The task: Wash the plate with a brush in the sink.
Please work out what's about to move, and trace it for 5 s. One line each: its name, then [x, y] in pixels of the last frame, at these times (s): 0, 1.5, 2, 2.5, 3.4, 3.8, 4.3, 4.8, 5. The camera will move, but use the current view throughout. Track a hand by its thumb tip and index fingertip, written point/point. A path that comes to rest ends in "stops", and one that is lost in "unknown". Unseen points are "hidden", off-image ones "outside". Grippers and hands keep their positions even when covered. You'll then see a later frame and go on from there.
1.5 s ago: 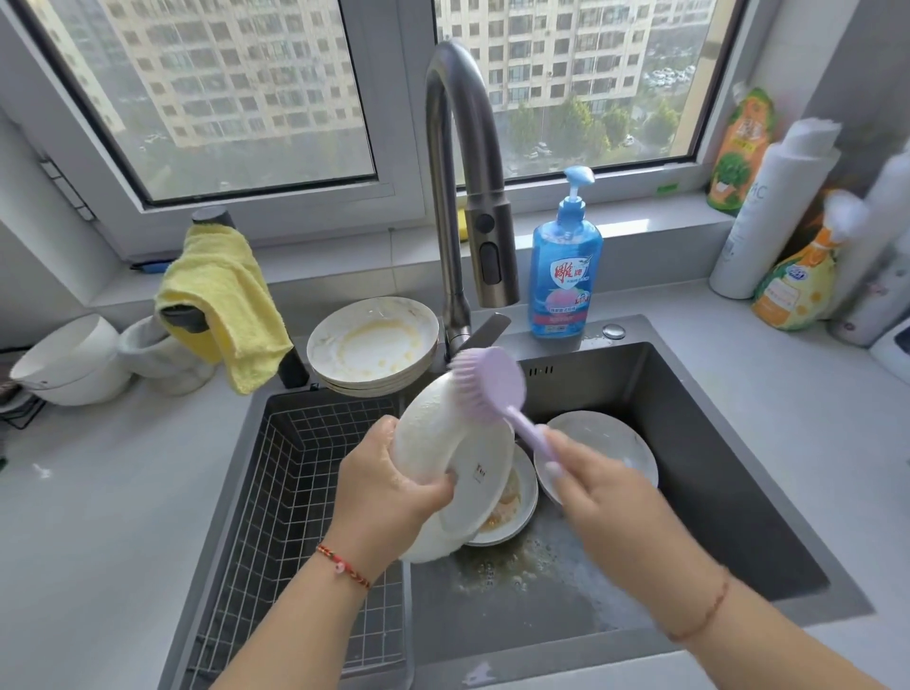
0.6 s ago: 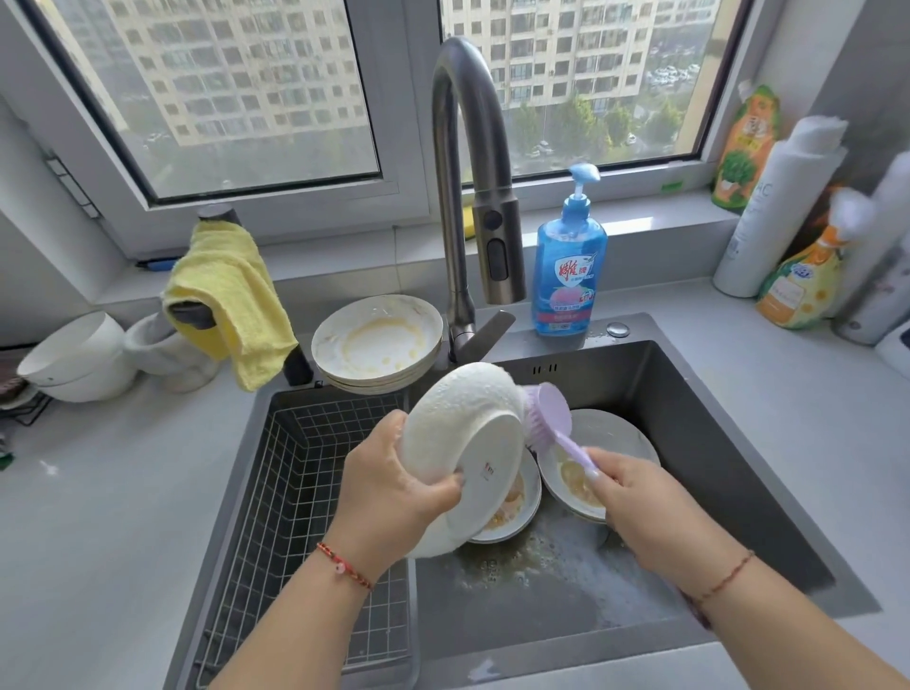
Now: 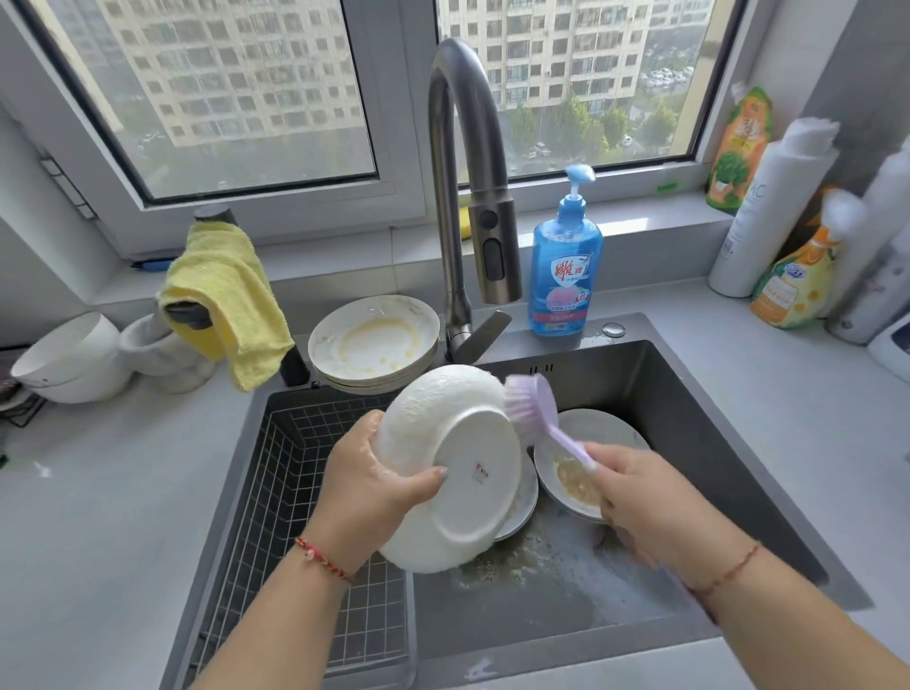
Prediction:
purple dish brush: [559, 435] [533, 463] [567, 467] [556, 460] [562, 451] [590, 458] [594, 471] [581, 483] [582, 485]
white deep plate: [446, 467] [398, 407] [363, 381] [367, 350] [375, 335] stops
white deep plate: [505, 498] [505, 498] [505, 498] [505, 498] [505, 498] [505, 498] [505, 498] [504, 438] [504, 439]
left hand: [451, 477]/[417, 435] [414, 416]/[374, 387] [348, 431]/[363, 427] [369, 393]/[373, 369] [375, 389]/[386, 375] [385, 372]/[397, 373] [472, 471]/[469, 461] [465, 527]/[457, 534] [464, 522]/[458, 535]
right hand: [590, 459]/[551, 443] [561, 492]/[535, 456] [596, 490]/[569, 469] [586, 485]/[563, 457] [592, 477]/[570, 447] [622, 486]/[595, 458] [624, 496]/[601, 469] [608, 506]/[583, 484] [610, 506]/[584, 480]

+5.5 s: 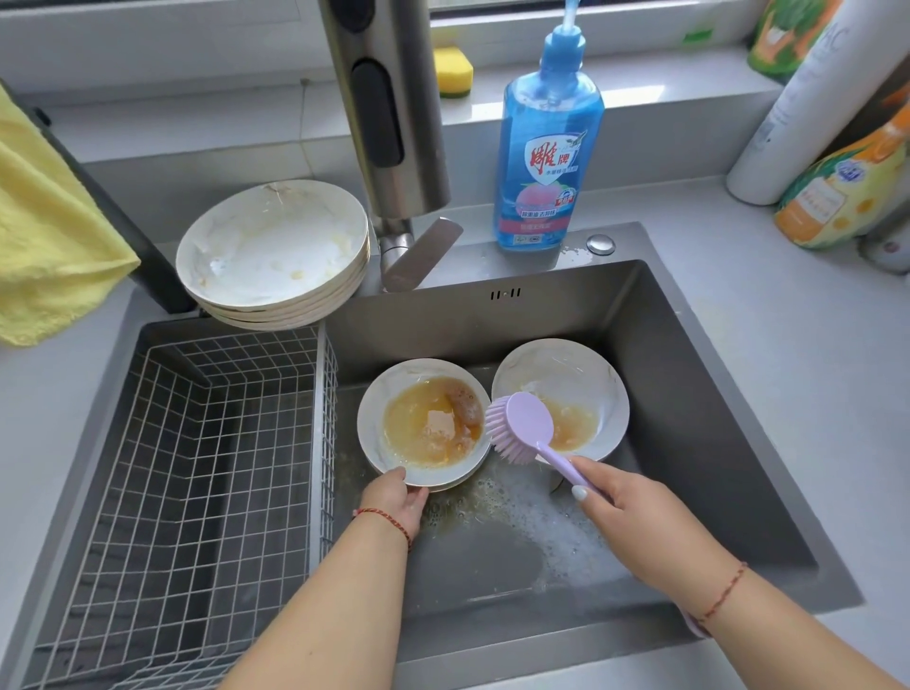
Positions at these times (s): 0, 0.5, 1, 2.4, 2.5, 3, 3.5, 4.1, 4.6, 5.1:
purple dish brush: [547, 452] [567, 452] [557, 440] [482, 433] [450, 465] [449, 465] [446, 462] [452, 530] [470, 521] [533, 469]
white deep plate: [424, 421] [418, 421] [441, 443] [487, 453] [486, 453] [496, 457] [488, 451] [455, 419] [441, 406] [432, 412]
left hand: [405, 471]/[403, 470] [416, 470]/[399, 457] [425, 495]/[420, 462] [395, 448]/[433, 433] [387, 441]/[431, 427] [380, 444]/[443, 434] [367, 436]/[437, 431] [328, 418]/[388, 405] [320, 404]/[356, 390] [323, 410]/[350, 387]
right hand: [580, 480]/[547, 449] [600, 485]/[567, 463] [606, 487]/[554, 448] [517, 462]/[468, 408] [490, 496]/[434, 446] [492, 502]/[449, 443] [489, 503]/[440, 428] [518, 558]/[430, 498] [537, 560]/[456, 530] [587, 484]/[548, 450]

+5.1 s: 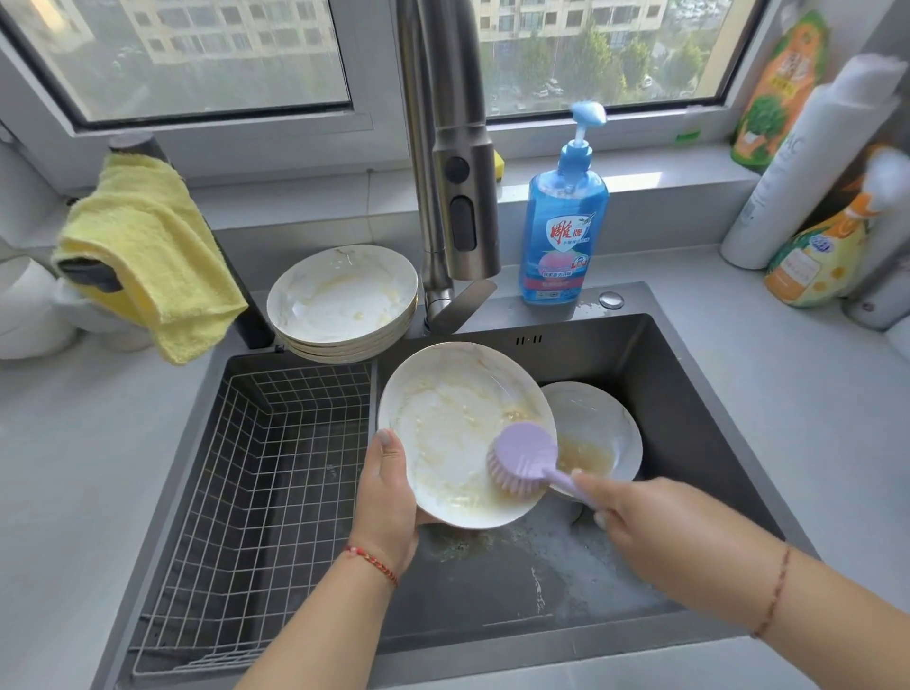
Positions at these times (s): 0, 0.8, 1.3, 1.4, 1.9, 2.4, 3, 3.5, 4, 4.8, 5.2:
purple dish brush: [555, 477] [503, 407] [492, 503] [474, 474] [578, 421] [593, 446] [573, 416] [482, 444] [478, 454] [576, 444] [572, 377]
white deep plate: [468, 435] [500, 457] [476, 441] [495, 450] [490, 457] [520, 474] [494, 444] [463, 460] [470, 467] [484, 424] [490, 456]
left hand: [389, 422]/[402, 410] [414, 437]/[447, 423] [388, 415]/[415, 419] [398, 426]/[440, 431] [400, 443]/[448, 444] [483, 478]/[463, 453] [483, 482]/[464, 467] [469, 466]/[451, 426] [474, 478]/[449, 432] [485, 442]/[440, 403] [478, 462]/[431, 411]
right hand: [598, 487]/[566, 463] [560, 485]/[512, 420] [545, 532]/[492, 509] [511, 503]/[469, 478] [565, 450]/[582, 462] [578, 481]/[574, 479] [582, 431]/[568, 443] [520, 489]/[487, 439] [520, 495]/[479, 444] [541, 442]/[535, 456] [543, 455]/[559, 419]

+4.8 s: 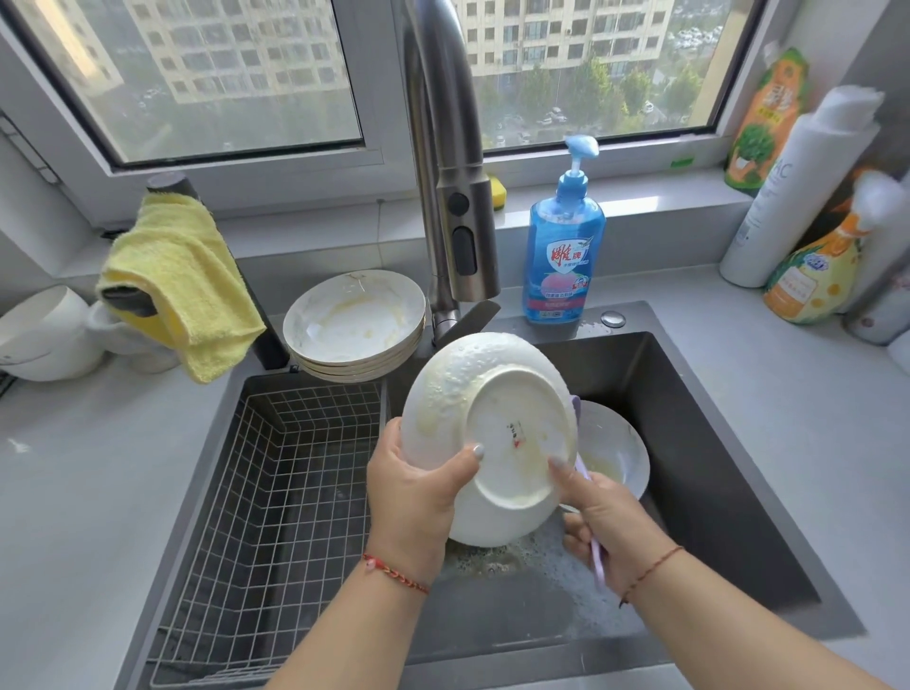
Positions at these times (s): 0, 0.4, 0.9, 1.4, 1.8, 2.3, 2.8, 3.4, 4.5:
purple dish brush: [579, 458] [572, 392] [550, 380] [485, 433] [567, 432] [541, 406] [582, 477] [555, 402] [562, 461]
white deep plate: [489, 438] [495, 469] [509, 485] [469, 461] [464, 457] [470, 471] [496, 437] [519, 524] [467, 453]
left hand: [489, 454]/[446, 418] [483, 472]/[438, 426] [497, 498]/[477, 462] [473, 467]/[448, 435] [470, 472]/[436, 447] [473, 481]/[445, 451] [506, 461]/[454, 420] [517, 529]/[495, 474] [469, 474]/[437, 453]
right hand: [544, 455]/[540, 471] [545, 467]/[561, 434] [550, 462]/[557, 407] [527, 491]/[501, 432] [597, 457]/[566, 431] [574, 443]/[530, 415] [547, 460]/[539, 469] [558, 507]/[563, 434] [596, 490]/[569, 501]

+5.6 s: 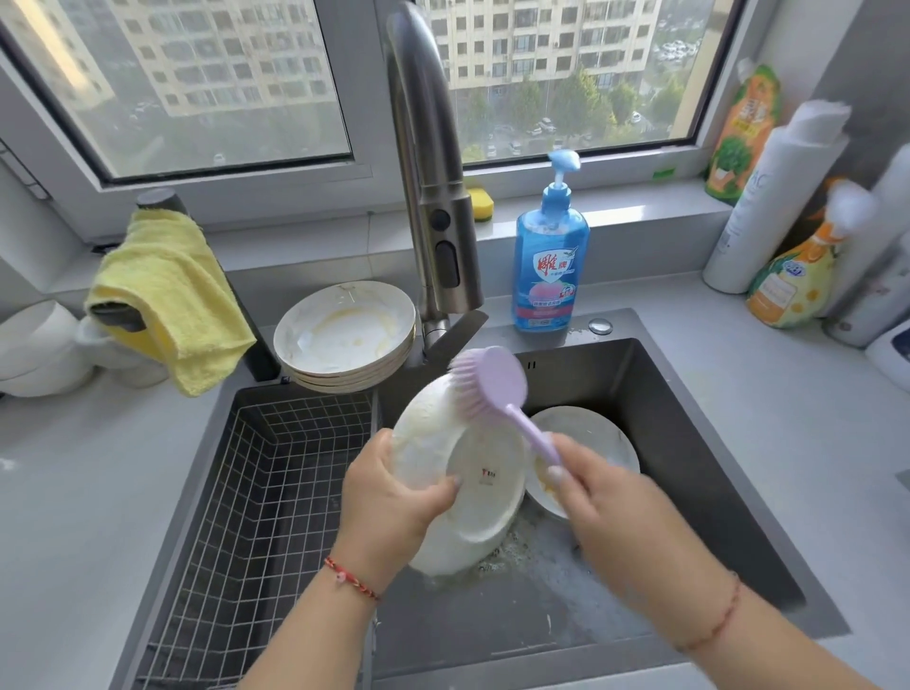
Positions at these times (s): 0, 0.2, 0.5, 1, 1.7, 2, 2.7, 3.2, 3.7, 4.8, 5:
purple dish brush: [520, 418] [562, 457] [552, 450] [493, 483] [501, 476] [500, 424] [553, 424] [536, 459] [531, 464] [523, 453] [524, 454]
white deep plate: [456, 474] [433, 462] [420, 451] [412, 456] [393, 447] [407, 448] [391, 448] [401, 413] [326, 360] [339, 327] [342, 324]
left hand: [467, 483]/[429, 455] [439, 471]/[394, 431] [416, 445]/[374, 424] [405, 445]/[370, 428] [392, 440]/[353, 427] [403, 439]/[367, 422] [358, 431]/[353, 413] [371, 484]/[357, 439] [323, 411]/[324, 387] [340, 377]/[342, 363] [344, 379]/[346, 369]
right hand: [553, 467]/[524, 440] [595, 485]/[562, 487] [586, 487]/[559, 462] [531, 515]/[507, 470] [541, 503]/[516, 467] [536, 453]/[519, 425] [581, 467]/[553, 438] [572, 483]/[546, 463] [569, 492]/[538, 466] [556, 485]/[529, 458] [557, 487]/[530, 465]

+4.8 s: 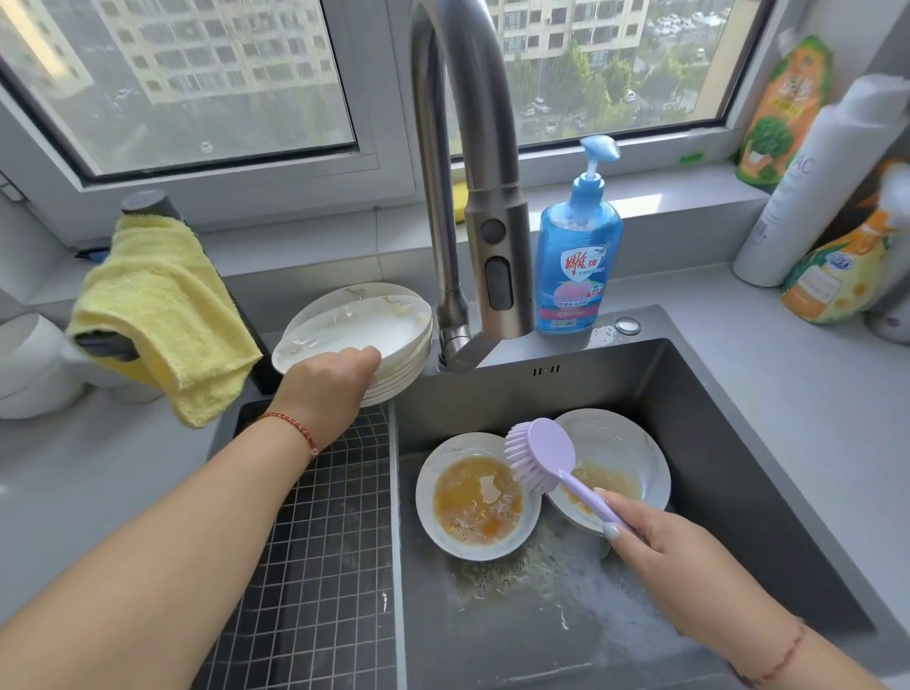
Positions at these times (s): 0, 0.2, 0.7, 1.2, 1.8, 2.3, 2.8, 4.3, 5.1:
purple dish brush: [567, 479] [568, 480] [587, 488] [601, 498] [599, 487] [610, 487] [626, 487] [650, 536] [584, 521]
white deep plate: [478, 495] [478, 495] [478, 495] [478, 495] [477, 494] [475, 493] [478, 483] [578, 481] [585, 486]
left hand: [355, 392]/[358, 378] [359, 393]/[362, 384] [374, 375]/[378, 376] [461, 424]/[453, 408] [469, 542]/[458, 548] [470, 548]/[461, 538] [468, 529]/[450, 513] [503, 473]/[520, 469] [500, 468]/[528, 472]
right hand: [607, 516]/[574, 485] [608, 519]/[576, 492] [630, 523]/[600, 481] [641, 535]/[610, 492] [635, 518]/[604, 482] [647, 517]/[616, 484] [666, 525]/[634, 489] [693, 550]/[641, 528] [624, 541]/[575, 529]

